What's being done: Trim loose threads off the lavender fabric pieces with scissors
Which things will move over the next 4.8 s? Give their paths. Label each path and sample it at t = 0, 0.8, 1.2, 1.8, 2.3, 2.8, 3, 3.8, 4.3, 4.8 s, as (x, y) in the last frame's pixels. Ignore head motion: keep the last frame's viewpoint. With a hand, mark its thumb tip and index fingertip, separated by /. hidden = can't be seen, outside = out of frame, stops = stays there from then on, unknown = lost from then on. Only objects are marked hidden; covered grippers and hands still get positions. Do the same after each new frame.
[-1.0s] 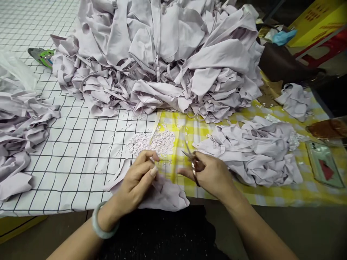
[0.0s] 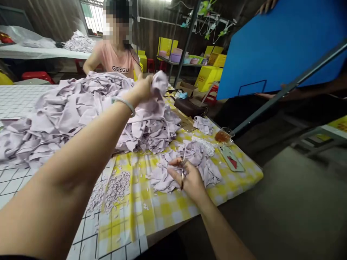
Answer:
rose-gold handled scissors: (182, 166) (203, 179) (240, 138) (216, 147) (173, 189) (208, 159) (182, 187) (169, 192) (134, 215) (125, 218)
lavender fabric piece: hidden (176, 193) (190, 185) (182, 184) (167, 195) (185, 184) (172, 191) (157, 203) (138, 214) (109, 226)
left hand: (156, 90)/(156, 86) (167, 167)/(173, 164) (177, 215)/(172, 212) (148, 219)/(150, 228) (147, 212)/(144, 220) (166, 216)/(162, 214) (159, 215)/(153, 211) (147, 217)/(155, 230) (108, 211)/(117, 224) (103, 214)/(111, 225)
right hand: (172, 166)/(175, 163) (181, 181)/(189, 182) (206, 143)/(216, 142) (197, 149)/(203, 150) (172, 192)/(174, 186) (195, 163)/(201, 159) (178, 189)/(179, 183) (157, 197)/(161, 191) (117, 232)/(124, 224) (108, 241)/(131, 227)

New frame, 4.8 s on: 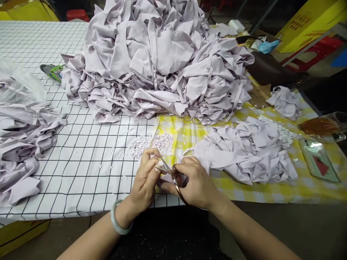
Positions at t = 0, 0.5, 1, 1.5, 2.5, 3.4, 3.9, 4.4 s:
rose-gold handled scissors: (173, 174) (172, 172) (174, 169) (223, 147) (297, 165) (208, 196) (231, 221) (199, 192)
lavender fabric piece: (164, 177) (164, 177) (168, 185) (185, 177) (198, 175) (173, 178) (169, 184) (173, 193)
left hand: (158, 165)/(164, 177) (158, 164)/(164, 176) (162, 159)/(165, 170) (150, 168)/(151, 184) (184, 195)/(187, 193) (172, 175)/(171, 168) (188, 206)/(180, 217) (180, 200)/(184, 204)
right hand: (158, 186)/(179, 183) (157, 182)/(179, 183) (162, 171)/(183, 180) (200, 152)/(212, 146) (236, 171)/(241, 165) (205, 193)/(204, 194) (202, 212)/(210, 214) (184, 196)/(190, 189)

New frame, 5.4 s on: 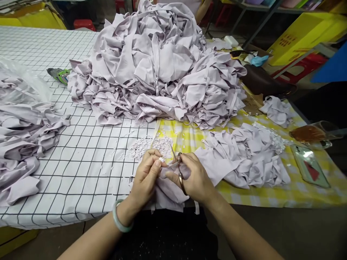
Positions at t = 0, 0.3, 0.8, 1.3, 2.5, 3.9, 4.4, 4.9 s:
rose-gold handled scissors: (178, 166) (173, 165) (172, 164) (172, 164) (212, 166) (251, 163) (254, 159) (256, 154)
lavender fabric piece: (168, 191) (166, 188) (167, 186) (167, 185) (168, 189) (202, 38) hidden hidden
lavender fabric piece: hidden hidden hidden hidden hidden (215, 166) (222, 170) (221, 167)
left hand: (159, 160)/(167, 168) (158, 157)/(164, 163) (159, 157)/(165, 161) (161, 157)/(168, 162) (133, 187)/(146, 192) (207, 51)/(209, 45) (217, 190)/(213, 162) (220, 172)/(209, 174)
right hand: (165, 172)/(175, 169) (162, 172)/(179, 173) (162, 170)/(181, 173) (163, 168)/(181, 174) (196, 173)/(199, 168) (245, 160)/(248, 157) unknown

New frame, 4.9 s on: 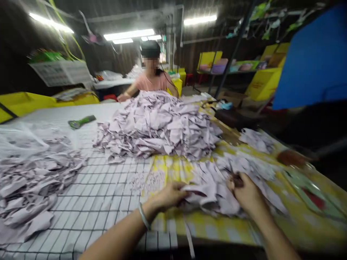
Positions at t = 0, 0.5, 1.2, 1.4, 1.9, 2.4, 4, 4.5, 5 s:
rose-gold handled scissors: (235, 180) (218, 186) (214, 206) (225, 214) (216, 202) (231, 169) (193, 207) (194, 208) (203, 201)
lavender fabric piece: (205, 194) (203, 199) (202, 194) (213, 202) (198, 192) (214, 201) (204, 190) stops
left hand: (196, 195)/(192, 199) (194, 182)/(195, 186) (197, 188)/(196, 191) (209, 193)/(212, 204) (202, 205)/(204, 211) (194, 190)/(197, 198) (175, 140)/(173, 135) (145, 124)/(145, 125) (89, 126)/(81, 117)
right hand: (229, 176)/(232, 179) (203, 187)/(210, 184) (213, 202)/(218, 203) (214, 208)/(217, 208) (203, 199)/(212, 196) (212, 174)/(219, 171) (188, 205)/(190, 199) (188, 205)/(191, 199) (191, 198)/(194, 194)

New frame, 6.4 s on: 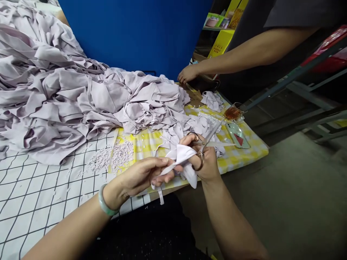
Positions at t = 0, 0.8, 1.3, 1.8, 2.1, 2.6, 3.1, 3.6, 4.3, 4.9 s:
rose-gold handled scissors: (203, 147) (176, 182) (144, 172) (127, 174) (127, 172) (129, 170) (135, 157) (171, 149) (157, 207) (156, 151)
lavender fabric piece: (182, 160) (162, 188) (135, 190) (119, 190) (119, 188) (124, 185) (129, 179) (136, 180) (156, 179) (148, 190)
left hand: (172, 162)/(182, 174) (152, 180)/(162, 201) (117, 169)/(127, 178) (105, 170)/(114, 177) (107, 169)/(116, 176) (111, 166)/(119, 174) (111, 160)/(118, 170) (94, 179)/(94, 198) (150, 170)/(151, 174) (132, 181)/(135, 186)
right hand: (180, 151)/(184, 146) (156, 188)/(161, 180) (132, 182)/(143, 172) (114, 187)/(136, 179) (113, 185)/(135, 179) (117, 181)/(138, 176) (124, 166)/(142, 162) (167, 156)/(168, 151) (153, 204)/(154, 204) (144, 167)/(150, 158)

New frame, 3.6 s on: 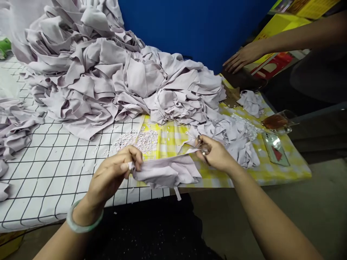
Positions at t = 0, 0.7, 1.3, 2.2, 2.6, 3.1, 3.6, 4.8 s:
rose-gold handled scissors: (202, 147) (187, 205) (194, 147) (194, 141) (181, 151) (166, 160) (164, 162) (182, 157)
lavender fabric piece: (167, 172) (192, 176) (182, 185) (183, 178) (178, 185) (162, 183) (160, 179) (161, 178)
left hand: (131, 162)/(129, 181) (188, 166)/(187, 170) (162, 171)/(164, 178) (166, 164)/(165, 172) (174, 174)/(180, 186) (149, 153)/(156, 162) (148, 153)/(152, 161) (142, 152)/(148, 162)
right hand: (196, 153)/(197, 148) (181, 199)/(185, 201) (179, 160)/(184, 152) (182, 158)/(187, 152) (166, 166)/(172, 161) (157, 167)/(167, 162) (151, 169)/(169, 169) (164, 164)/(175, 155)

